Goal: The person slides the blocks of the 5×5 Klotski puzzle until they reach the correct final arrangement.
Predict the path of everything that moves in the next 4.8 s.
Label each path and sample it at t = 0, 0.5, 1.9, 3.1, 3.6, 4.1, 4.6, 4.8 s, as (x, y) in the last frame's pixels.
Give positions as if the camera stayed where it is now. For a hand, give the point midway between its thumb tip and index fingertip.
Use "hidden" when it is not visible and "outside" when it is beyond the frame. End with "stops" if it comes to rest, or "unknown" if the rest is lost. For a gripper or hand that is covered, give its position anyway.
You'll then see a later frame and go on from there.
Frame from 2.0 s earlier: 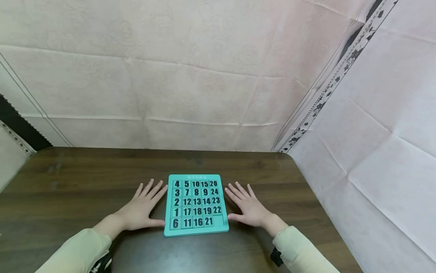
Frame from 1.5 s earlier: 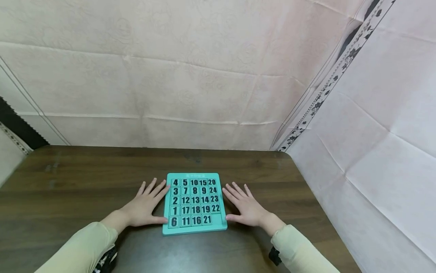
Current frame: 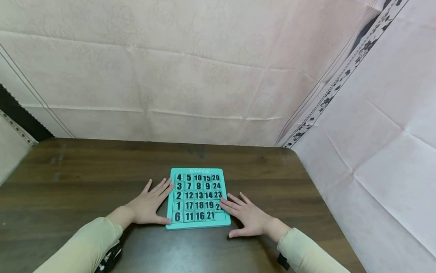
teal tile number 23: (218, 195) (218, 195) (218, 196) (218, 204) stops

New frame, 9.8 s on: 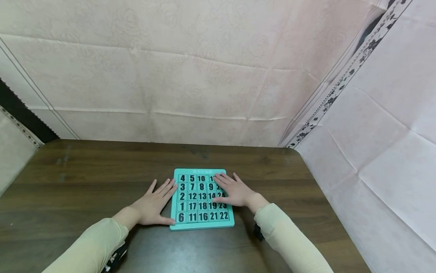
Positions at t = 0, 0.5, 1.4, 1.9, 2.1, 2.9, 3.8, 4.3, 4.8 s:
teal tile number 10: (201, 179) (201, 179) (202, 178) (203, 179) (204, 179) (211, 179) hidden hidden hidden

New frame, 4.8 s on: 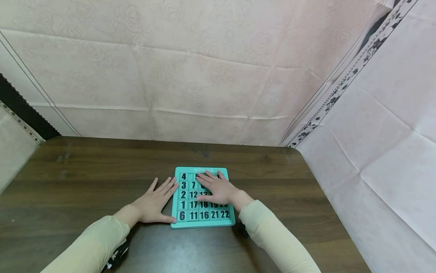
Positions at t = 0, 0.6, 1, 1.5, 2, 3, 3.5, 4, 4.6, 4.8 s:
teal tile number 4: (184, 176) (184, 176) (184, 176) (184, 176) hidden hidden (194, 176) stops

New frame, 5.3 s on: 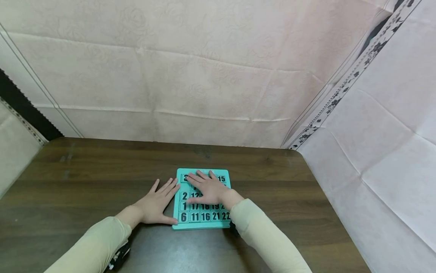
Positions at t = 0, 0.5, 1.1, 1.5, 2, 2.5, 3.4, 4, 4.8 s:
teal tile number 2: (185, 196) (186, 196) (186, 192) (186, 189) stops
teal tile number 1: (185, 206) (185, 206) (185, 206) (185, 206) (185, 206) hidden hidden hidden (186, 196)

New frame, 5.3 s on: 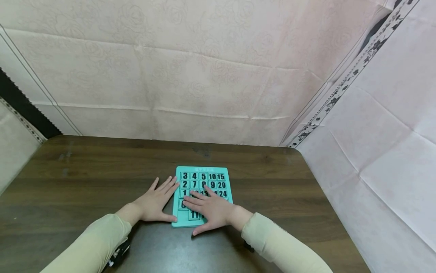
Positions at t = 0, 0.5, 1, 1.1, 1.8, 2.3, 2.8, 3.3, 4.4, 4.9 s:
teal tile number 11: (195, 215) (195, 215) (195, 215) (195, 215) hidden hidden (183, 214) stops
teal tile number 16: (204, 215) (204, 215) (204, 215) (204, 215) (204, 215) (204, 215) (204, 215) (204, 214) hidden (194, 214)

